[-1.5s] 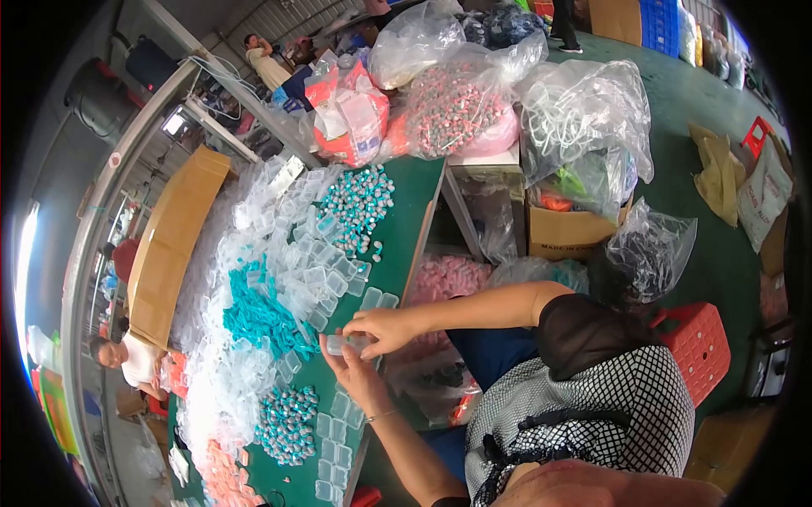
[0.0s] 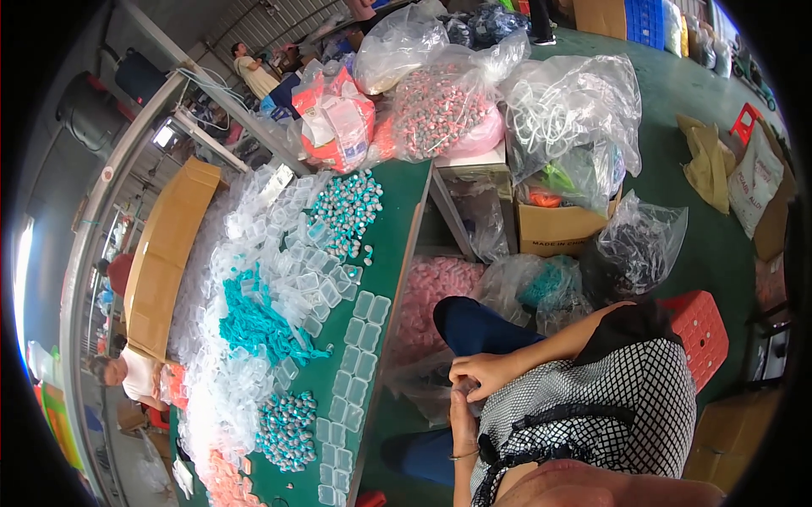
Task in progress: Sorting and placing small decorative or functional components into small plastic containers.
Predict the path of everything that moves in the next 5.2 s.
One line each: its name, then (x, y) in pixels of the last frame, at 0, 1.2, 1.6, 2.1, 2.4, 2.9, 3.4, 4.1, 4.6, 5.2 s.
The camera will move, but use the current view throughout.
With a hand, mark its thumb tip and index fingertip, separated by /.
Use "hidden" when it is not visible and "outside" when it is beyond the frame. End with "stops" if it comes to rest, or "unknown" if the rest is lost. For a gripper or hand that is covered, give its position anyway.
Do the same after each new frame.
clear hinged plastic box: (466, 385) (466, 396) (461, 397) (463, 381) (456, 384) (425, 352) (422, 331) (399, 286) (387, 273) (377, 282)
clear hinged plastic box: (462, 392) (458, 403) (449, 399) (450, 394) (449, 398) (416, 373) (422, 353) (438, 368) (449, 371) (414, 364)
left hand: (451, 393)/(469, 378) (449, 395)/(454, 380) (460, 397)/(446, 382) (462, 389)/(444, 380) (455, 391)/(441, 380) (426, 361)/(404, 353) (422, 351)/(412, 337) (428, 362)/(428, 351) (433, 364)/(441, 352) (390, 368)/(399, 347)
right hand: (468, 397)/(459, 383) (470, 395)/(461, 389) (467, 392)/(454, 387) (462, 375)/(451, 372) (455, 373)/(447, 374) (437, 353)/(418, 331) (438, 329)/(424, 307) (412, 277)/(402, 266) (397, 265)/(389, 256) (396, 307)/(382, 298)

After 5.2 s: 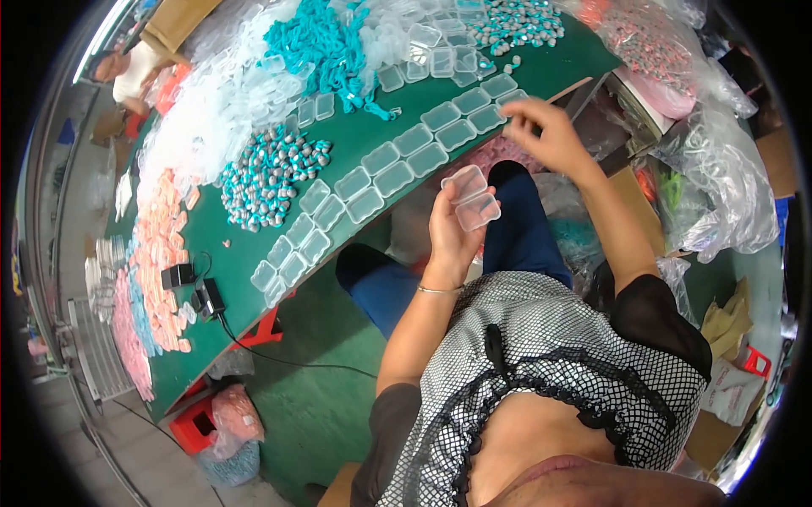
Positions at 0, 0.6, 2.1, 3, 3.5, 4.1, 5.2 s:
clear hinged plastic box: (471, 198) (466, 181) (534, 85) (530, 80) stops
clear hinged plastic box: hidden hidden hidden (459, 67) (445, 65) (473, 105) (548, 66)
left hand: (448, 181)/(471, 169) (451, 189)/(442, 167) (484, 160)/(481, 146) (472, 150)/(469, 137) (428, 136)/(421, 123) (455, 104)/(454, 98) (344, 60)/(326, 49)
right hand: (509, 132)/(502, 112) (478, 163)/(466, 145) (546, 109)/(546, 101) (462, 82)/(455, 58) (439, 66)/(438, 55) (491, 100)/(489, 91) (563, 49)/(561, 48)

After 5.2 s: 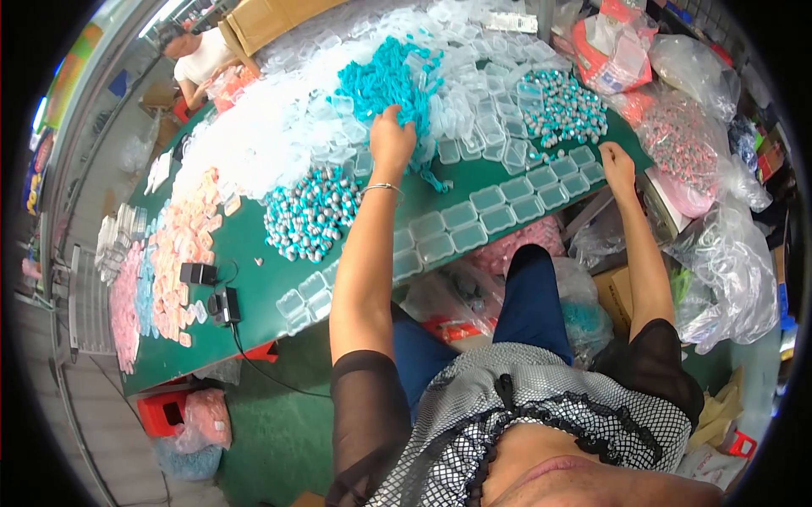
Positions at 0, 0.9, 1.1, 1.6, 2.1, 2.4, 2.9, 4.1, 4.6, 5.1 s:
bunch of teal cords: (396, 108) (404, 92) (402, 95) (382, 81) (363, 105) (358, 117) (363, 122) (458, 152) (472, 169) (478, 176)
small teal cord: hidden hidden hidden hidden hidden hidden hidden (490, 150) (503, 169) (601, 147)
left hand: (410, 123)/(396, 108) (422, 120)/(410, 88) (417, 119)/(411, 94) (389, 87)/(381, 76) (357, 89)/(352, 81) (347, 99)/(348, 91) (354, 102)/(368, 97) (454, 139)/(462, 120) (465, 153)/(472, 133) (472, 161)/(471, 139)
right hand: (604, 147)/(601, 146) (602, 159)/(600, 160) (602, 160)/(600, 160) (602, 161)/(601, 161) (600, 161)/(599, 160) (596, 159)/(595, 159) (587, 154)/(587, 156) (498, 160)/(498, 147) (513, 184)/(511, 174) (605, 156)/(607, 147)

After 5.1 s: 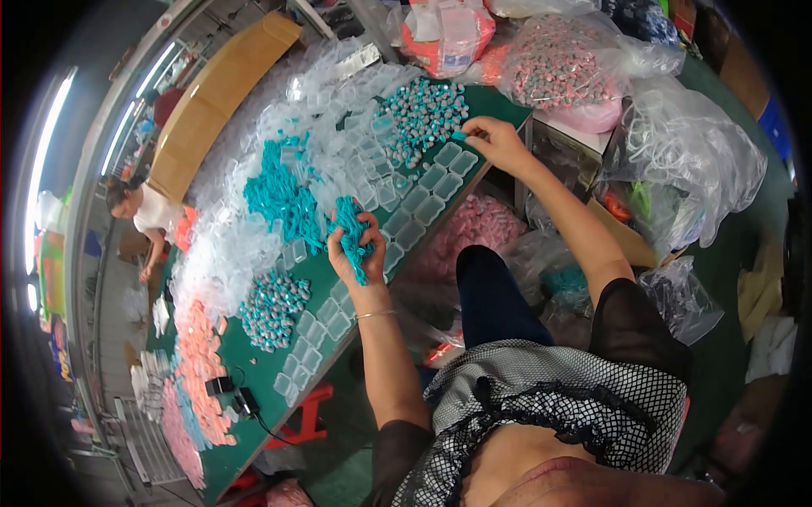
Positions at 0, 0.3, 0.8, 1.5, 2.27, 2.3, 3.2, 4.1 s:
bunch of teal cords: (351, 236) (361, 242) (366, 242) (368, 245) (368, 245) (368, 245) (375, 238) (378, 205)
small teal cord: (459, 136) (460, 164) (460, 163) (458, 167) (456, 165) (456, 165) (455, 167) (461, 163)
left hand: (337, 229)/(334, 209) (346, 235)/(344, 215) (353, 234)/(350, 215) (355, 238)/(353, 217) (356, 240)/(351, 220) (356, 241)/(352, 220) (362, 229)/(363, 209) (361, 200)/(359, 191)
right hand: (468, 141)/(465, 131) (470, 161)/(465, 156) (467, 160)/(457, 153) (463, 166)/(460, 160) (461, 169)/(454, 161) (462, 170)/(454, 161) (454, 162)/(450, 157) (423, 233)/(424, 226)

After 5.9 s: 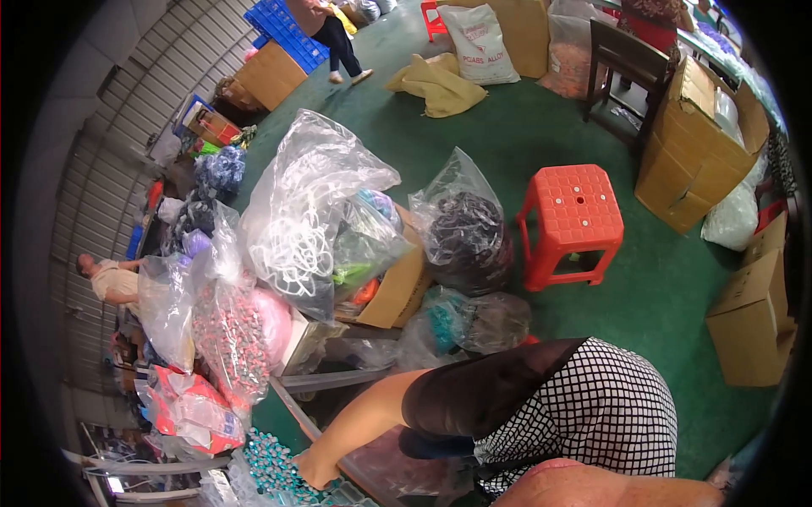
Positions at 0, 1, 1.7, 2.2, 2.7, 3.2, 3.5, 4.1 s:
small teal cord: (320, 488) hidden (328, 471) stops
small teal cord: hidden hidden outside (342, 489) (351, 486) (346, 481) stops
right hand: (329, 478)/(331, 484) (338, 477)/(336, 477) outside (336, 484)/(332, 484) (347, 480)/(341, 483) outside outside (361, 500)/(356, 503)

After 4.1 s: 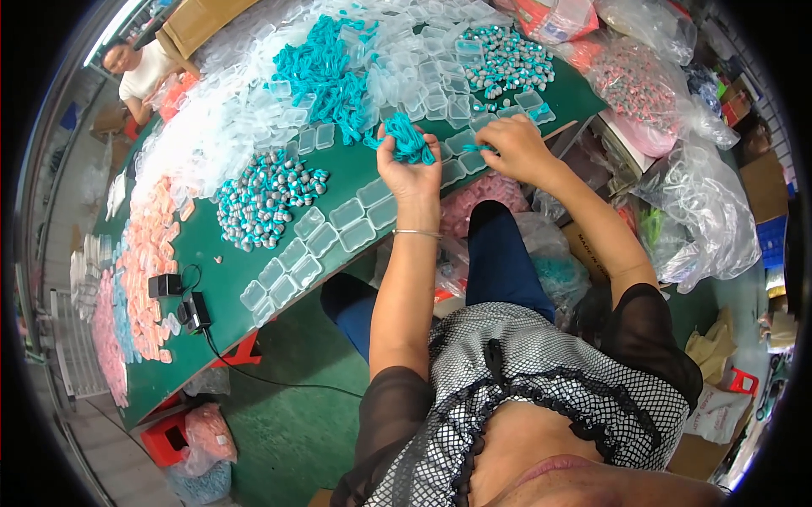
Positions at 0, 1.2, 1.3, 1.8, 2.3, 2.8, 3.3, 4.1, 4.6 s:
bunch of teal cords: (406, 138) (395, 146) (386, 147) (382, 149) (380, 153) (351, 164) (345, 179) (341, 188) (308, 202)
small teal cord: hidden (421, 155) (423, 151) (446, 168) (440, 174) hidden hidden (450, 171) hidden
small teal cord: hidden hidden hidden hidden hidden (401, 163) (415, 190) hidden hidden
small teal cord: hidden hidden hidden hidden hidden hidden hidden (356, 192) (382, 203)
left hand: (387, 136)/(384, 127) (372, 146)/(367, 132) (369, 148)/(363, 134) (360, 150)/(356, 138) (359, 155)/(356, 141) (333, 167)/(329, 154) (329, 180)/(324, 168) (322, 194)/(316, 175) (290, 210)/(286, 192)
right hand: (487, 151)/(484, 144) (434, 158)/(434, 153) (443, 155)/(443, 150) (460, 170)/(456, 159) (444, 169)/(442, 158) (415, 164)/(412, 157) (424, 190)/(418, 184) (357, 192)/(353, 182) (397, 200)/(388, 191)

